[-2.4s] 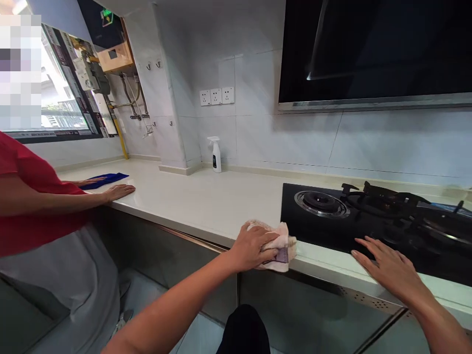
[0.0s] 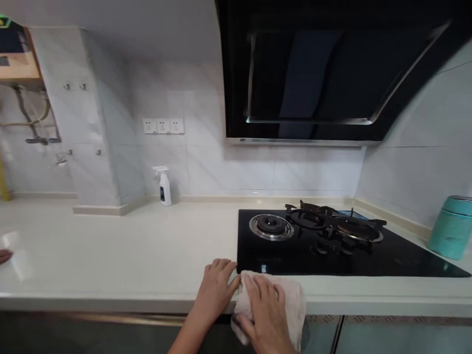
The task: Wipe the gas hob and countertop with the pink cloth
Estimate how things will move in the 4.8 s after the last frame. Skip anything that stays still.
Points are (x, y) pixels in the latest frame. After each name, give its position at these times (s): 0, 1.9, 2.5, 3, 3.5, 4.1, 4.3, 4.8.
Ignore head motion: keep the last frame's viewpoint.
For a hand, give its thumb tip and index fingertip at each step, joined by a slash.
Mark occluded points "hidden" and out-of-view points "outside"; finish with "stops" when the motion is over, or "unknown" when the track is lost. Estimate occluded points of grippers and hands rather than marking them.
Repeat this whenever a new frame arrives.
pink cloth: (271, 307) hidden hidden (345, 305) (254, 293) (307, 302) (338, 306) (325, 297)

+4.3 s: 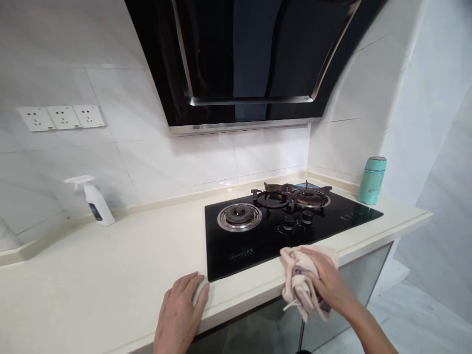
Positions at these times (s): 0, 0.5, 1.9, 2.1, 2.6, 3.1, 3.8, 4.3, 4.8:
pink cloth: (306, 278) (295, 276) (312, 250) (275, 271) (252, 262) (245, 258) (200, 286) (197, 268) (206, 223)
left hand: (204, 287)/(204, 280) (206, 284)/(206, 278) (205, 285)/(205, 279) (205, 285)/(204, 278) (203, 285)/(205, 280) (200, 280)/(193, 265) (207, 291)/(198, 269) (186, 261)/(191, 260) (218, 221)/(213, 214)
right hand: (303, 269)/(298, 253) (279, 266)/(284, 255) (289, 236)/(297, 235) (251, 260)/(257, 256) (245, 247)/(243, 237) (223, 251)/(229, 239) (220, 252)/(212, 256) (227, 266)/(226, 261) (227, 268)/(226, 262)

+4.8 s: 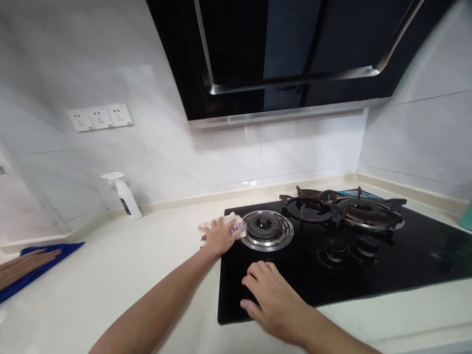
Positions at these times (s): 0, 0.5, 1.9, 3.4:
pink cloth: (225, 229) (217, 211) (173, 351) outside
left hand: (239, 229)/(234, 220) (229, 207)/(224, 206) outside/(197, 320) outside/(134, 335)
right hand: (245, 302)/(244, 292) (250, 303)/(244, 288) (260, 309)/(253, 283) (275, 308)/(278, 276)

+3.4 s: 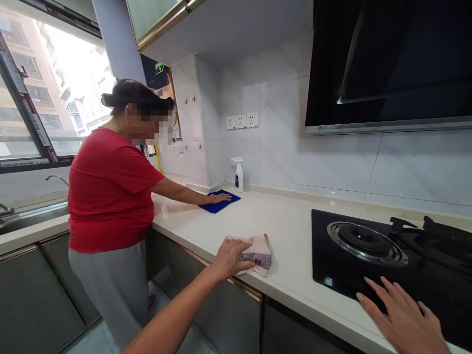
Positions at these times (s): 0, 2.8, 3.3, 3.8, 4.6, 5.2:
pink cloth: (252, 254) (261, 212) (297, 207) (301, 229) (294, 243) (334, 249)
left hand: (255, 267)/(253, 247) (271, 211)/(262, 205) (308, 207)/(301, 203) (311, 234)/(306, 225) (292, 243)/(295, 230) (349, 260)/(340, 244)

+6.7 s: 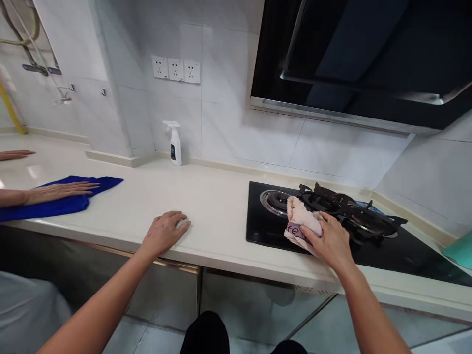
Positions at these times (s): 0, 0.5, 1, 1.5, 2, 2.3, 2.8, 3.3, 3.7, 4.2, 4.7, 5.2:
pink cloth: (302, 224) (277, 234) (214, 252) (332, 265) (325, 231) (321, 214) (304, 221) (286, 226) (242, 230) (225, 249) stops
right hand: (301, 230)/(308, 227) (273, 232)/(278, 225) (203, 263)/(211, 246) (331, 266)/(338, 259) unknown

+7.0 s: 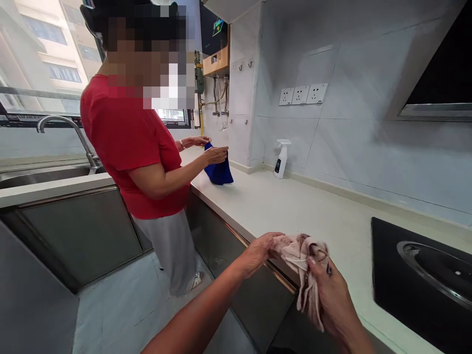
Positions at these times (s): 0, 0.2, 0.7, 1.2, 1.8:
pink cloth: (304, 267) (283, 274) (252, 306) (241, 319) (240, 331)
left hand: (275, 235)/(288, 234) (272, 259)/(283, 251) (259, 269)/(262, 268) (253, 275)/(259, 277) (228, 286)/(240, 299)
right hand: (304, 252)/(298, 243) (300, 252)/(277, 247) (283, 294)/(274, 273) (270, 305)/(268, 304) (266, 312)/(259, 309)

